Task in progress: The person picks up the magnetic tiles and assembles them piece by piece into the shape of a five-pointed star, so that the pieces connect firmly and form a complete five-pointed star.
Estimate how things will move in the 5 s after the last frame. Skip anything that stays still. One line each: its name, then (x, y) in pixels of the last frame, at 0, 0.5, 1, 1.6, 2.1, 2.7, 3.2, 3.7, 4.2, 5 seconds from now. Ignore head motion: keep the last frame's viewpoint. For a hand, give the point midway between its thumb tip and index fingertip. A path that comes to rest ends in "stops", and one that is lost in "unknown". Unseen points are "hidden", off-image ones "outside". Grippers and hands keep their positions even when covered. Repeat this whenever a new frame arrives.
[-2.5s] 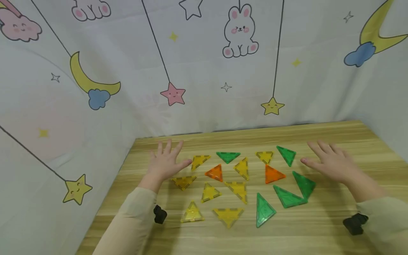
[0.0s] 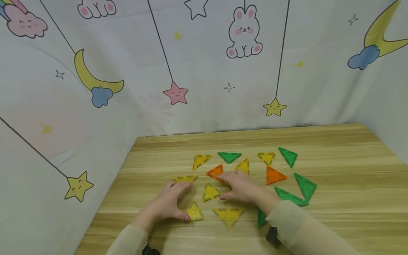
small yellow triangle tile: (210, 193) (209, 192) (208, 193) (205, 202) stops
right hand: (214, 185) (206, 187) (203, 190) (199, 197) (203, 186) (214, 173) (214, 175) (213, 176) stops

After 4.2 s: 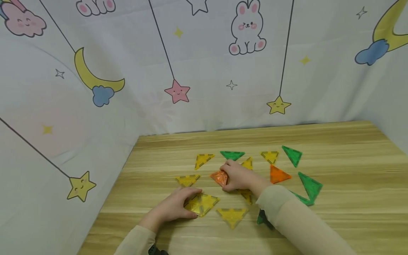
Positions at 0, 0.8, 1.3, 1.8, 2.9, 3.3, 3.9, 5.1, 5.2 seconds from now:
small yellow triangle tile: (194, 205) (195, 205) (194, 206) (189, 207) (184, 202) stops
small yellow triangle tile: (208, 202) (209, 202) (205, 202) (200, 200) (192, 194) stops
small orange triangle tile: (220, 178) (222, 177) (221, 182) (213, 187) (209, 191) (210, 192) (206, 192) (204, 195) (204, 196)
left hand: (198, 200) (198, 200) (197, 202) (192, 203) (188, 195) stops
right hand: (217, 177) (214, 177) (211, 183) (203, 191) (201, 194) (204, 193) (198, 192) (220, 177) (226, 173)

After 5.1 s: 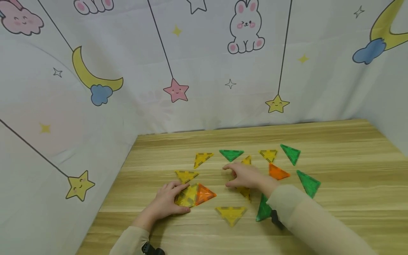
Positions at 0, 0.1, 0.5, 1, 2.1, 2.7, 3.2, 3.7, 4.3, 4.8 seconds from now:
small yellow triangle tile: (269, 154) (269, 154) (269, 154) (267, 154) (266, 154) (265, 154) (265, 154) (264, 154) (265, 149) (237, 164)
right hand: (219, 175) (225, 172) (242, 162) (257, 155) (261, 152) unknown

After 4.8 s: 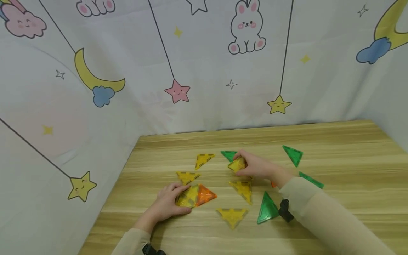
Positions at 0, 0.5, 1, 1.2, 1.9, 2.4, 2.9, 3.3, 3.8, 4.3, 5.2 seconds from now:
small orange triangle tile: (205, 195) (203, 192) (202, 188) stops
small yellow triangle tile: (237, 165) (227, 177) (218, 188) (215, 192) (212, 193) (211, 196) stops
tall orange triangle tile: (273, 184) (273, 184) (273, 184) (273, 184) (273, 184) (273, 184) (273, 184) (273, 184) (273, 184) (274, 173) (274, 176)
right hand: (231, 165) (221, 177) (211, 189) (208, 193) (206, 192) (211, 192) (209, 194) (216, 184) (244, 170) (262, 171) (265, 174)

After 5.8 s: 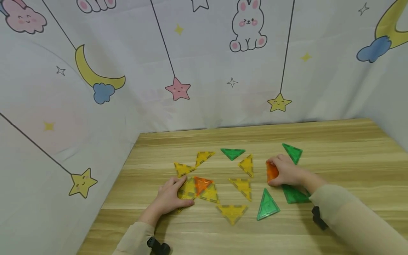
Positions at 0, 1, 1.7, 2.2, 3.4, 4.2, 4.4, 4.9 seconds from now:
tall orange triangle tile: (272, 171) (268, 169) (245, 168) (220, 181) (203, 200) stops
right hand: (262, 171) (258, 166) (234, 166) (211, 178) (195, 200) (202, 195) (209, 192) (209, 190)

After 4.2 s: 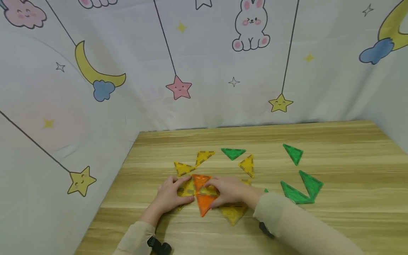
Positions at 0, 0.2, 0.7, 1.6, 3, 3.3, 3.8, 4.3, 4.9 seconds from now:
small yellow triangle tile: (183, 196) (184, 196) (184, 197) (184, 206) (172, 211) (172, 211) (169, 208) stops
small yellow triangle tile: (188, 187) (188, 187) (188, 187) (184, 191) (173, 196) (174, 196) (173, 195) stops
small orange triangle tile: (200, 181) (200, 181) (200, 182) (196, 184) (185, 188) stops
small yellow triangle tile: (208, 191) (208, 189) (208, 189) (204, 191) (193, 195) (193, 195) (196, 194) hidden hidden
tall orange triangle tile: (205, 203) (205, 203) (205, 203) (202, 207) (191, 211) (192, 211) (192, 216) stops
left hand: (189, 186) (189, 186) (189, 186) (184, 190) (174, 195) (174, 193) (192, 185) (211, 189) (220, 190)
right hand: (202, 195) (209, 192) (209, 190) (205, 191) (227, 181) (239, 184) stops

